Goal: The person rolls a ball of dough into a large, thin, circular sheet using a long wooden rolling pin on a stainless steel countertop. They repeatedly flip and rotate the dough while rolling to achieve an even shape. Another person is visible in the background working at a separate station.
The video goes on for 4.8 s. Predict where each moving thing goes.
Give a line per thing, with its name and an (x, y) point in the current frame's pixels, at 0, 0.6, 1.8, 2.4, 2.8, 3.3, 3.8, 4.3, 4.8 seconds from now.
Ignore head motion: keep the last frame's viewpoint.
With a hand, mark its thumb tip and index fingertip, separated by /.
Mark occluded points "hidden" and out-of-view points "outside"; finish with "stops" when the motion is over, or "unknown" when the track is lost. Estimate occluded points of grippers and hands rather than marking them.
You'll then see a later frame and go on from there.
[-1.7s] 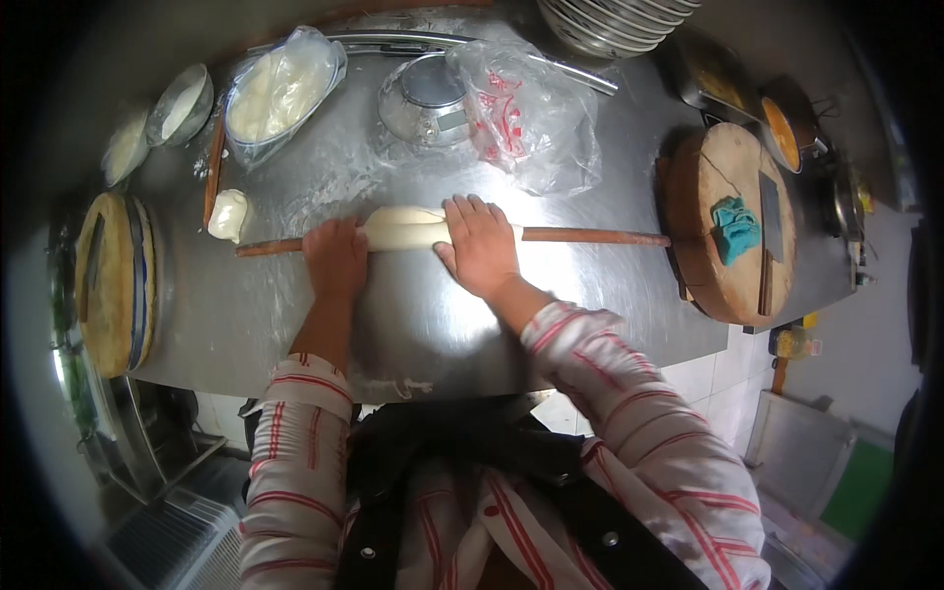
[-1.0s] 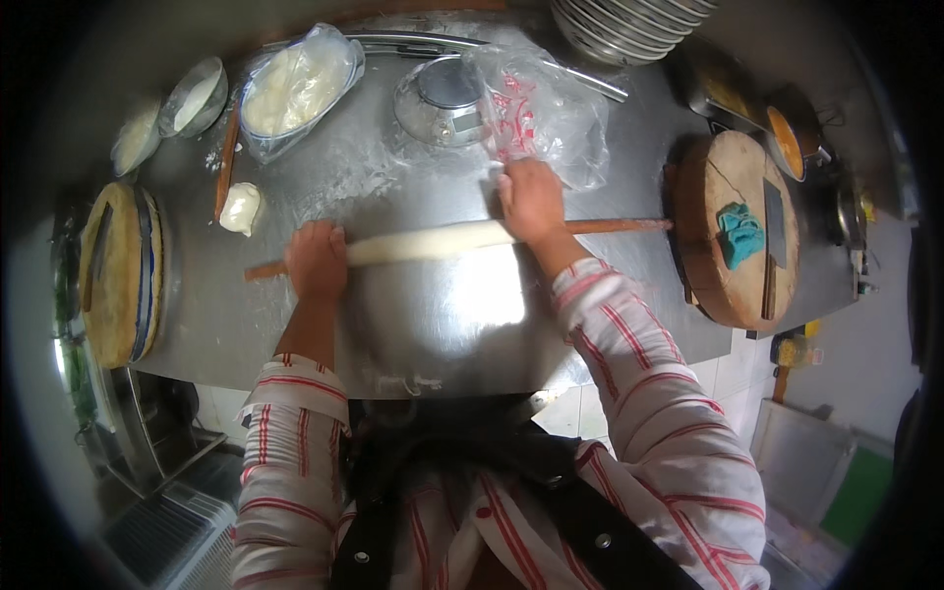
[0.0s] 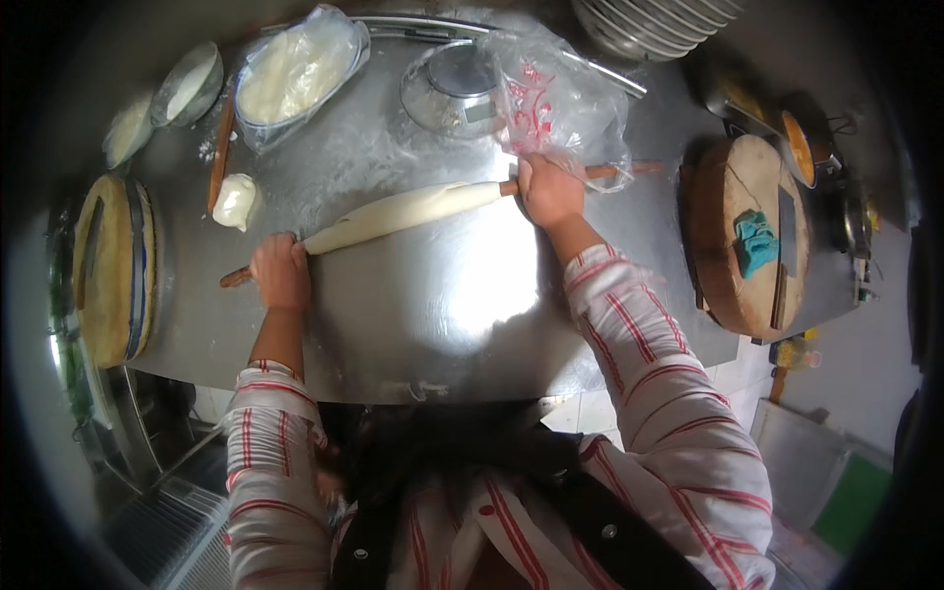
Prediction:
long wooden rolling pin: (435, 202) (428, 180) (481, 343) (441, 306) (432, 303) (427, 347) (459, 272) (464, 242) (454, 267)
round dough sheet: (404, 212) (400, 187) (424, 267) (429, 271) (432, 259) (425, 281) (425, 237) (443, 246) (416, 279)
left hand: (298, 244)/(294, 245) (296, 213)/(286, 192) (360, 375)/(366, 358) (387, 306)/(392, 317) (418, 311)/(430, 282) (409, 360)/(412, 336) (419, 273)/(423, 229) (407, 268)/(400, 247) (382, 273)/(370, 231)
right hand: (523, 173)/(531, 179) (508, 137)/(518, 120) (577, 324)/(577, 311) (516, 358)/(514, 332) (447, 335)/(450, 291) (447, 365)/(440, 342) (467, 268)/(479, 222) (477, 250)/(476, 239) (427, 245)/(435, 192)

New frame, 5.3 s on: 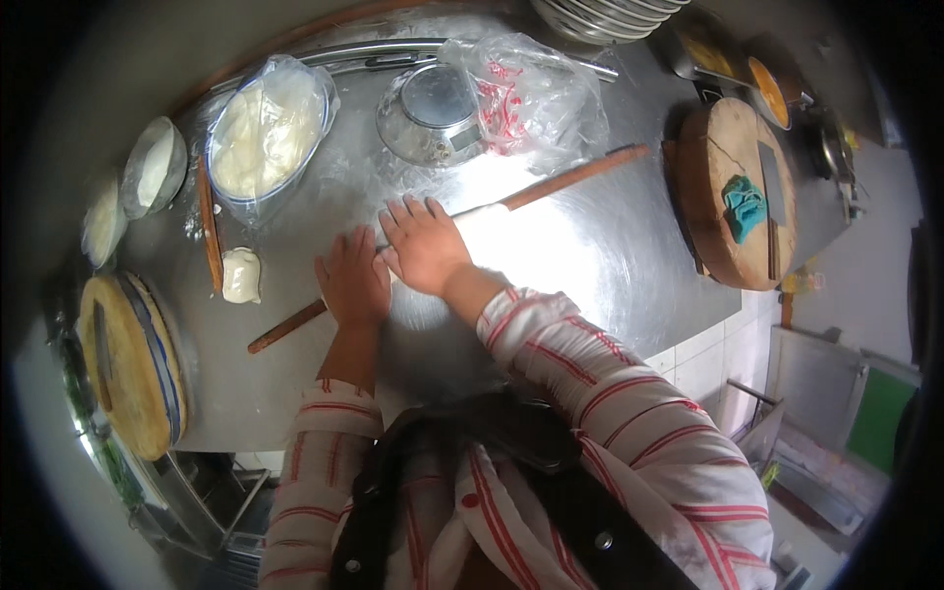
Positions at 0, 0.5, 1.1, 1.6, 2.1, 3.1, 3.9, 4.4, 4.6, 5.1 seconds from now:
long wooden rolling pin: (443, 236) (417, 228) (419, 261) (446, 324) (420, 230) (479, 328) (472, 317) (474, 312) (452, 321) (440, 348)
round dough sheet: (440, 239) (392, 242) (395, 278) (413, 331) (405, 229) (426, 298) (429, 289) (459, 274) (455, 283) (449, 292)
left hand: (377, 259)/(364, 228) (329, 270)/(319, 275) (295, 307)/(285, 293) (312, 350)/(309, 355) (310, 314)/(307, 291) (360, 387)/(360, 367) (388, 324)/(392, 331) (425, 309)/(442, 274) (415, 328)/(433, 300) (415, 350)/(417, 339)
right hand: (387, 252)/(387, 214) (464, 183)/(474, 184) (494, 208)/(502, 202) (519, 268)/(528, 273) (523, 197)/(516, 174) (565, 281)/(561, 275) (488, 349)/(481, 326) (497, 332)/(505, 296) (589, 310)/(608, 280) (439, 370)/(429, 338)

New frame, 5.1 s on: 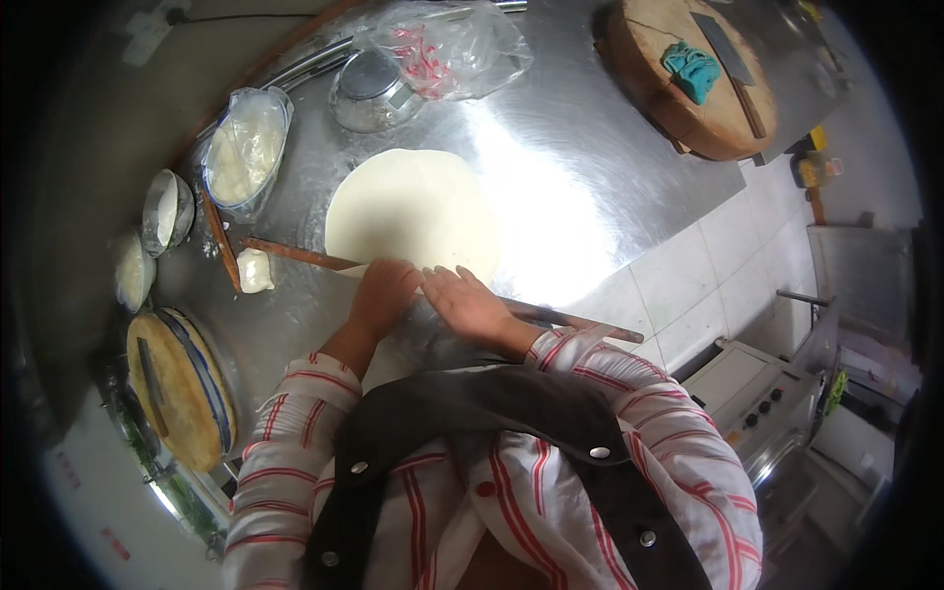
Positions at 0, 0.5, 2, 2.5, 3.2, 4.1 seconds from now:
long wooden rolling pin: (440, 288) (454, 245) (425, 215) (417, 205) (425, 211) (445, 223)
round dough sheet: (411, 218) (422, 200) (387, 223) (383, 227) (390, 231) (417, 222)
left hand: (416, 295)/(415, 284) (419, 208)/(422, 169) (373, 216)/(356, 190) (338, 283)/(331, 285) (358, 226)/(334, 205) (358, 319)/(348, 308)
right hand: (445, 311)/(426, 280) (420, 289)/(416, 238) (378, 221)/(373, 185) (430, 168)/(436, 163) (390, 205)/(387, 178) (515, 156)/(512, 147)

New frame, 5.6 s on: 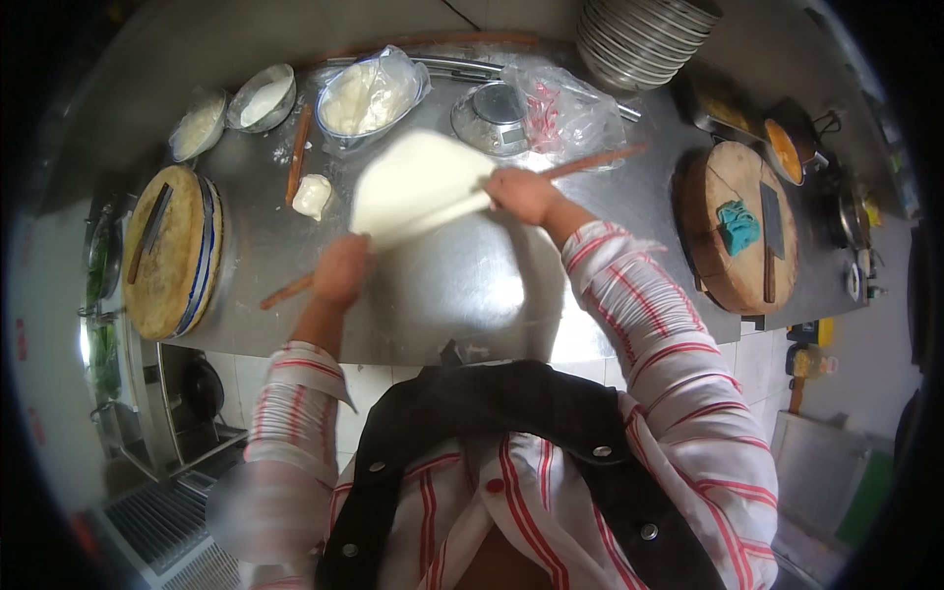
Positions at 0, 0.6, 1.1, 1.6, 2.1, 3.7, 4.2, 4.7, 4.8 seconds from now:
long wooden rolling pin: (450, 212) (509, 304) (477, 271) (426, 256) (426, 256) (484, 274) (489, 280) (483, 293) (480, 304)
round dough sheet: (422, 187) (460, 268) (460, 268) (460, 268) (460, 268) (464, 257) stops
left hand: (373, 259)/(366, 242) (425, 360)/(429, 342) (357, 310)/(361, 287) (269, 270)/(269, 258) (282, 268)/(280, 273) (386, 260)/(390, 249) (433, 323)/(441, 301) (438, 315)/(459, 282) (435, 322)/(457, 293)
right hand: (492, 202)/(491, 195) (558, 288)/(550, 275) (517, 276)/(513, 257) (324, 134)/(314, 122) (292, 116)/(306, 104) (508, 315)/(528, 301) (467, 300)/(462, 318) (479, 315)/(491, 288) (480, 320)/(486, 295)

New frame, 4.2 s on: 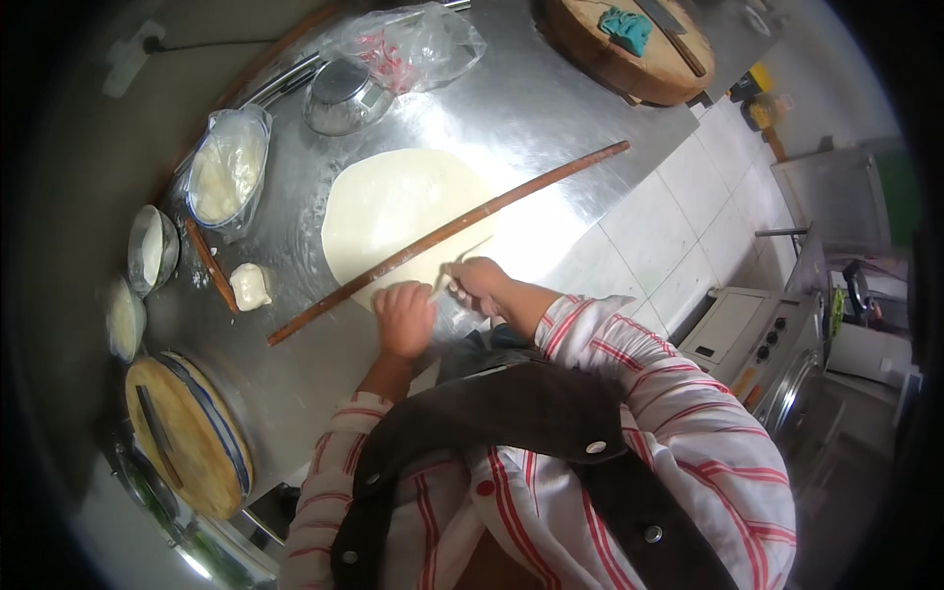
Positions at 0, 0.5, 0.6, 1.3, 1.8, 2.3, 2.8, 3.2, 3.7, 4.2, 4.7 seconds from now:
long wooden rolling pin: (447, 232) (451, 247) (456, 258) (456, 257) (422, 195) (462, 270) (404, 203) (384, 194) (480, 277) (406, 210) (395, 194)
round dough sheet: (413, 226) (408, 216) (409, 222) (412, 221) (392, 196) (428, 280) (382, 214) (364, 212) (460, 298) (389, 224) (381, 205)
left hand: (431, 306)/(422, 283) (428, 296)/(423, 255) (432, 304)/(429, 265) (432, 288)/(412, 244) (395, 253)/(376, 210) (424, 330)/(407, 296) (353, 232)/(334, 206) (330, 238)/(321, 236) (406, 339)/(387, 334) (340, 225)/(315, 209) (313, 268)/(295, 258)
right hand: (442, 264)/(451, 282) (463, 268)/(454, 237) (467, 272)/(455, 246) (480, 197)/(483, 163) (410, 223)/(393, 186) (448, 294)/(436, 250) (375, 208)/(375, 177) (380, 167)/(380, 148) (506, 236)/(504, 226) (387, 175)/(383, 140) (443, 134)/(435, 114)

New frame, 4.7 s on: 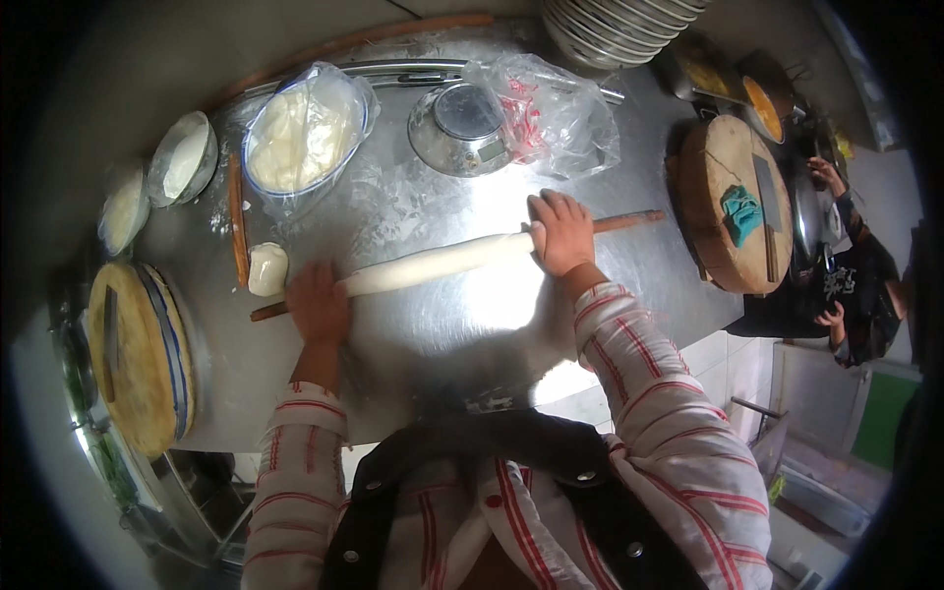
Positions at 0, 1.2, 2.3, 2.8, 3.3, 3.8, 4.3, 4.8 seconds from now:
long wooden rolling pin: (457, 257) (444, 277) (437, 259) (433, 247) (464, 291) (515, 353) (489, 342) (486, 332)
round dough sheet: (440, 261) (435, 281) (421, 269) (413, 250) (429, 272) (438, 292) (438, 292) (450, 295)
left hand: (340, 280)/(327, 261) (340, 312)/(322, 279) (325, 320)/(324, 296) (332, 334)/(329, 309) (371, 376)/(368, 354) (428, 430)/(433, 405) (398, 383)/(379, 369) (414, 351)/(417, 361)
right hand: (533, 224)/(535, 199) (549, 238)/(558, 197) (542, 204)/(540, 175) (556, 202)/(548, 174) (566, 228)/(562, 208) (594, 287)/(591, 276) (560, 364)/(557, 357) (590, 362)/(589, 355)

